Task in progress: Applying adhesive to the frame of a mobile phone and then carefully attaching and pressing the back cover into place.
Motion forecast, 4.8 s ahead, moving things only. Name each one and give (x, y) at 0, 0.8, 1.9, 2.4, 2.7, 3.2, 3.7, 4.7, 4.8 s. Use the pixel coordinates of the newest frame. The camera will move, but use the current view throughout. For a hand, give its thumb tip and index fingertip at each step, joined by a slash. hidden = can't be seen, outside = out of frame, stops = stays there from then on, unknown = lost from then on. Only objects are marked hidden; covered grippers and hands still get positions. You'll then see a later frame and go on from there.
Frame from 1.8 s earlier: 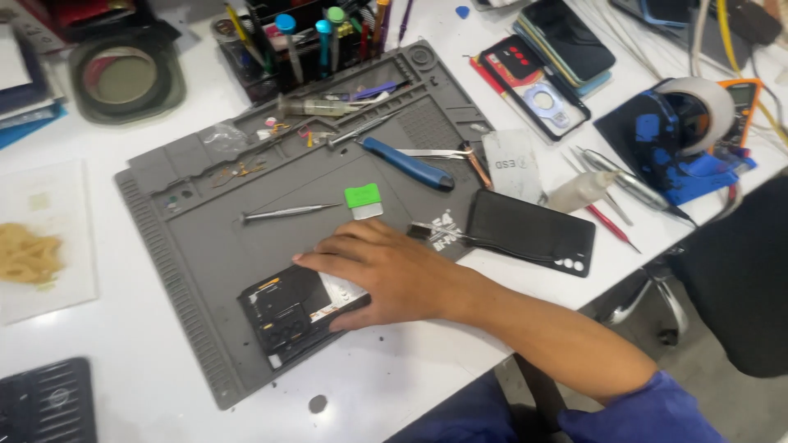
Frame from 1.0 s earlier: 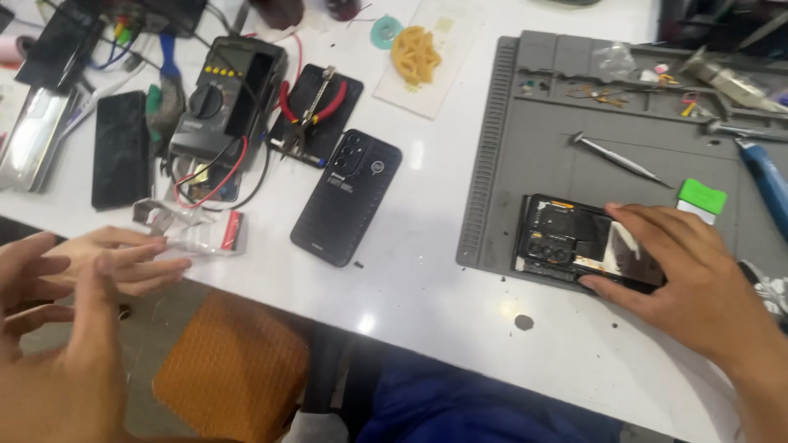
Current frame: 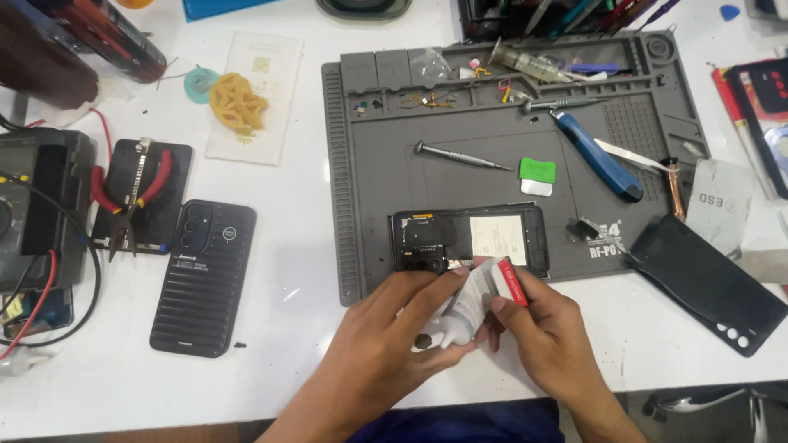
white adhesive tube: (478, 302) (515, 338) (473, 348) (491, 333) (534, 325) (538, 339) (526, 340) (516, 335) (516, 338)
left hand: (466, 329)/(460, 277) (539, 367)/(519, 326) (510, 352)/(491, 309) (499, 332)/(504, 304) (508, 340)/(462, 283) (492, 356)/(490, 339) (475, 336)/(469, 352) (423, 357)/(421, 367) (443, 352)/(434, 365)
right hand: (494, 299)/(473, 279) (526, 309)/(500, 293) (499, 353)/(510, 328) (494, 340)/(493, 284) (539, 344)/(525, 311) (549, 350)/(537, 320) (536, 350)/(525, 322) (535, 331)/(513, 319) (535, 332)/(513, 321)

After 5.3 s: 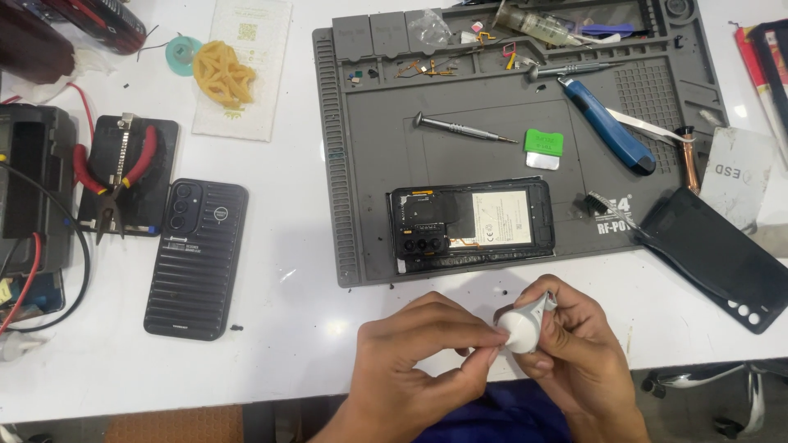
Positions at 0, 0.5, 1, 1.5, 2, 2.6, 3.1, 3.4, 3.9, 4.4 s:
white adhesive tube: (526, 326) (534, 335) (530, 347) (526, 339) (550, 323) (484, 162) (426, 147) (428, 149) (422, 162) (422, 162)
left hand: (496, 342)/(505, 334) (517, 353)/(510, 341) (554, 347)/(543, 309) (534, 331)/(535, 302) (515, 350)/(509, 312) (366, 207)/(364, 204) (410, 265)/(403, 225) (404, 258)/(402, 225) (403, 239)/(403, 215) (408, 245)/(406, 212)
right hand: (539, 316)/(523, 309) (548, 341)/(541, 320) (550, 358)/(523, 299) (538, 347)/(518, 286) (562, 325)/(557, 306) (491, 158)/(479, 144) (421, 149)/(413, 123) (423, 152)/(414, 124) (428, 161)/(414, 151) (427, 151)/(416, 154)

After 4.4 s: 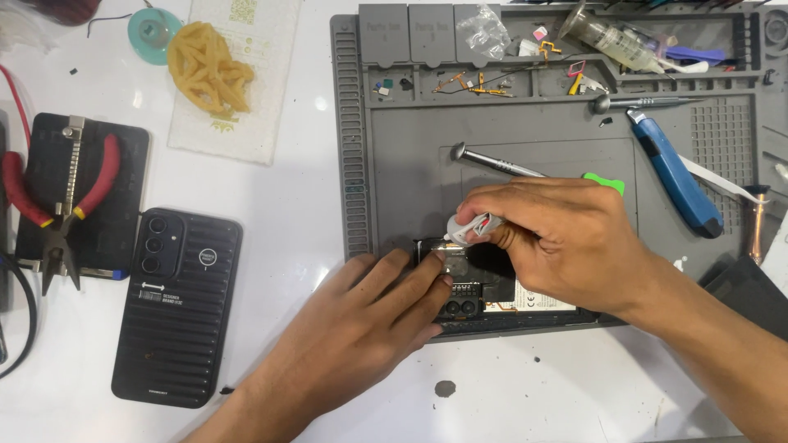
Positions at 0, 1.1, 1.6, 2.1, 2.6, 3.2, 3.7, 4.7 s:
white adhesive tube: (472, 228) (525, 226) (553, 228) (586, 230) (610, 228) (633, 231) (646, 232) (657, 259)
right hand: (478, 212)/(467, 219) (524, 210)/(518, 212) (556, 209)/(548, 215) (579, 217)/(579, 216) (605, 219)/(607, 212) (634, 221)/(632, 213) (651, 223)/(648, 211) (662, 252)/(664, 237)

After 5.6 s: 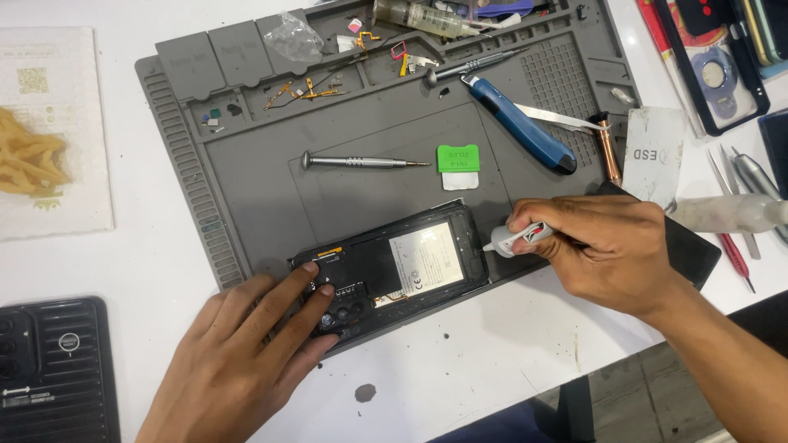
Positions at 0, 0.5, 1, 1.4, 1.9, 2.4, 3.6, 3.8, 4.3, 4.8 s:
white adhesive tube: (517, 239) (526, 252) (529, 266) (520, 270) (500, 276) (483, 279) (431, 292) (420, 296) (400, 301) (379, 310)
right hand: (517, 232)/(515, 220) (527, 241)/(524, 236) (528, 262)/(528, 252) (518, 268)/(520, 257) (497, 273)/(498, 260) (481, 274)/(483, 262) (430, 284)/(427, 277) (420, 283)/(415, 281) (404, 277)/(396, 287) (377, 293)/(374, 295)

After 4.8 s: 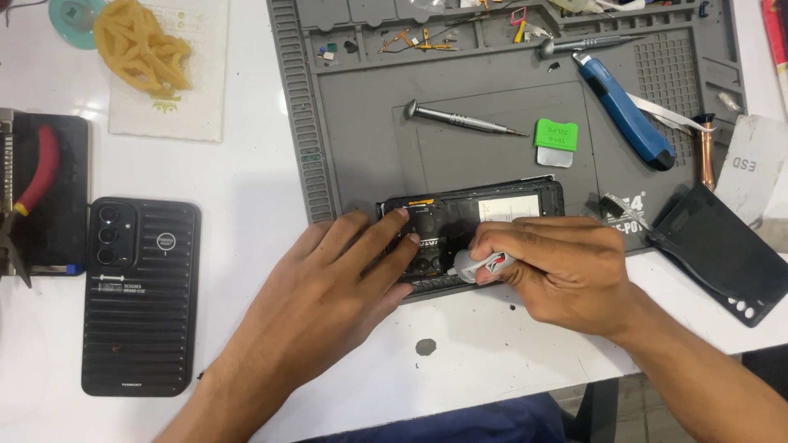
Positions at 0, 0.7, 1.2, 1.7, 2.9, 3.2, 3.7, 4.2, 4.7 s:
white adhesive tube: (480, 266) (454, 270) (425, 273) (411, 267) (411, 213) (408, 202) (408, 187) (418, 181) (440, 177)
left hand: (410, 286)/(409, 241) (357, 284)/(390, 247) (340, 272)/(335, 299) (341, 269)/(334, 297) (332, 267)/(329, 294) (330, 266)/(328, 293) stops
right hand: (479, 250)/(478, 250) (459, 247)/(450, 257) (450, 242)/(424, 263) (413, 243)/(405, 256) (399, 206)/(402, 199) (399, 194)/(399, 186) (402, 176)/(400, 174) (415, 170)/(413, 169) (434, 170)/(435, 165)

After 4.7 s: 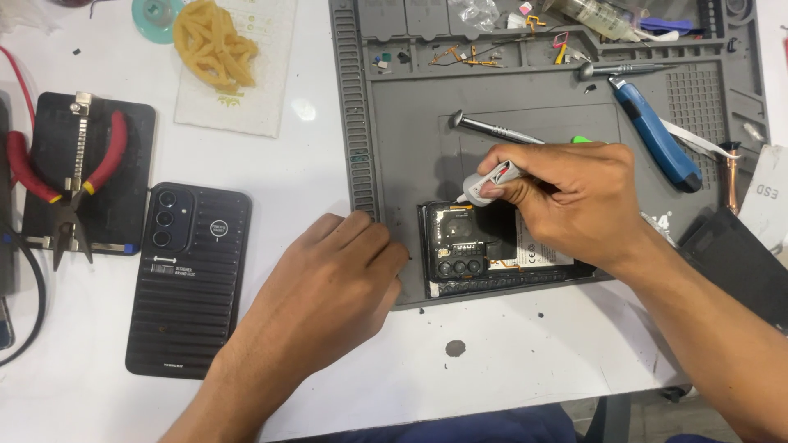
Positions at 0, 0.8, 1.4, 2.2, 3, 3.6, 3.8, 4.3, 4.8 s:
white adhesive tube: (489, 183) (554, 181) (593, 183) (644, 185) (695, 186) outside outside (786, 103) (786, 103)
black phone back cover: (736, 261) (736, 261) (736, 261) (736, 261) (736, 261) (736, 261) (736, 261) (751, 269) outside
left hand: (378, 261)/(376, 281) (375, 258)/(371, 272) (375, 253)/(379, 258) (371, 253)/(377, 257) (369, 254)/(379, 254) (391, 247)/(418, 223) (406, 246)/(430, 227) (397, 227)/(414, 213) (514, 288)/(532, 252)
right hand: (483, 176)/(486, 172) (525, 178)/(529, 173) (558, 179)/(560, 169) (613, 175)/(610, 166) (658, 187)/(662, 170) outside (740, 119)/(772, 98) (726, 261)/(752, 217) outside

